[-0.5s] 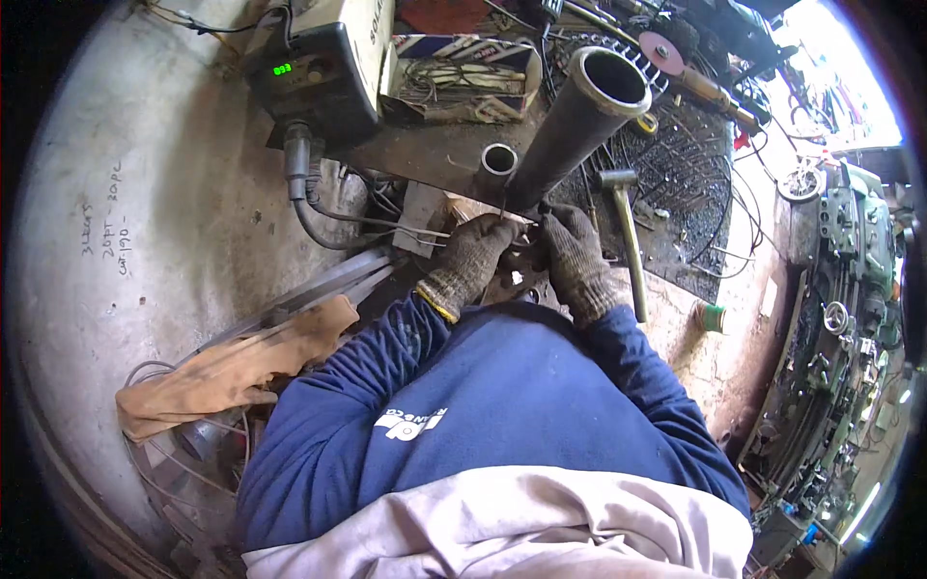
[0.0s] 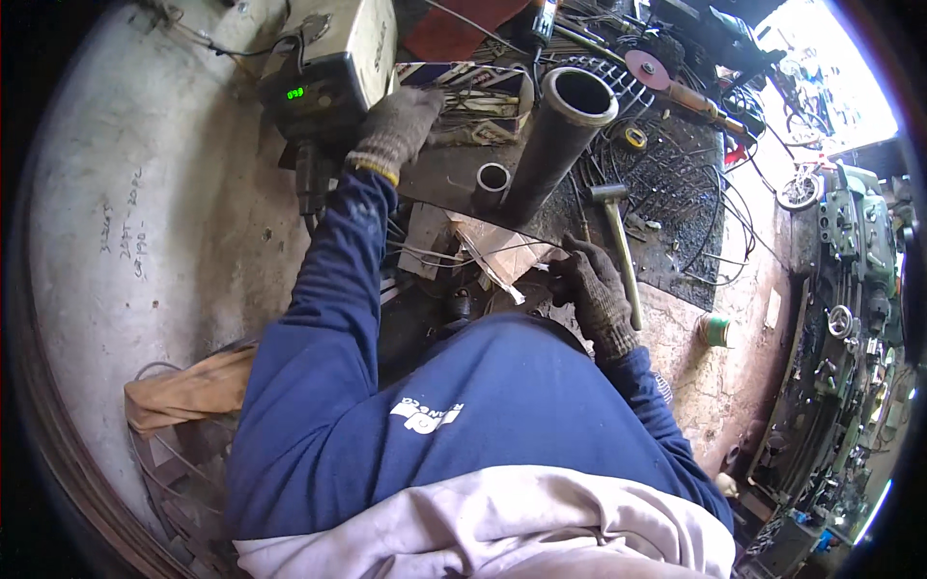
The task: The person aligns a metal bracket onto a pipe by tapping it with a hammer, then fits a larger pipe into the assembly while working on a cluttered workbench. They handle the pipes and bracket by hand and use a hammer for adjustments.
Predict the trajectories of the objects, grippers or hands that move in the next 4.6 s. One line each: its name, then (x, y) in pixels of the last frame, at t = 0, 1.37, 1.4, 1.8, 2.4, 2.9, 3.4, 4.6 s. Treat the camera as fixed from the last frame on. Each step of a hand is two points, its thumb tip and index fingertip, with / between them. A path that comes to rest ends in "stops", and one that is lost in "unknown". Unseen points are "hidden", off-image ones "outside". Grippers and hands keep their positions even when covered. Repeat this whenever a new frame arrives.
short thin metal rod: hidden (511, 74) (509, 75) (509, 75) (509, 75) (509, 74) (511, 75) (438, 204)
left hand: (439, 101)/(434, 114) (498, 81)/(503, 73) (497, 79)/(502, 70) (444, 37)/(452, 24) (523, 220)/(519, 186) (495, 95)/(499, 94) (485, 88)/(492, 76) (447, 180)/(464, 178)
right hand: (580, 254)/(570, 243) (590, 288)/(585, 277) (590, 289)/(586, 277) (601, 294)/(596, 284) (581, 388)/(585, 392) (580, 393)/(582, 394) (576, 402)/(578, 400) (586, 311)/(585, 312)

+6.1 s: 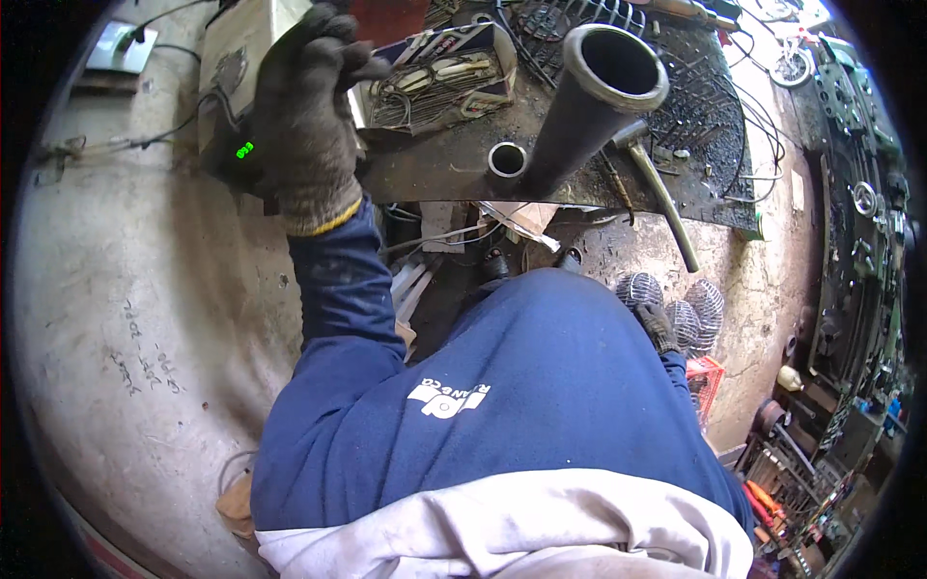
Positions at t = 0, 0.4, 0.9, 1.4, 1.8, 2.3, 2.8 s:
left hand: (326, 43)/(329, 20) (511, 136)/(448, 17) (589, 103)/(488, 38) (507, 76)/(408, 70) (539, 74)/(414, 75) (543, 76)/(406, 74) (763, 103)/(754, 72)
right hand: (635, 310)/(640, 310) (620, 341)/(619, 350) (640, 324)/(633, 336) (689, 296)/(685, 295) (691, 309)/(692, 304) (712, 304)/(713, 300) (746, 252)/(747, 258)

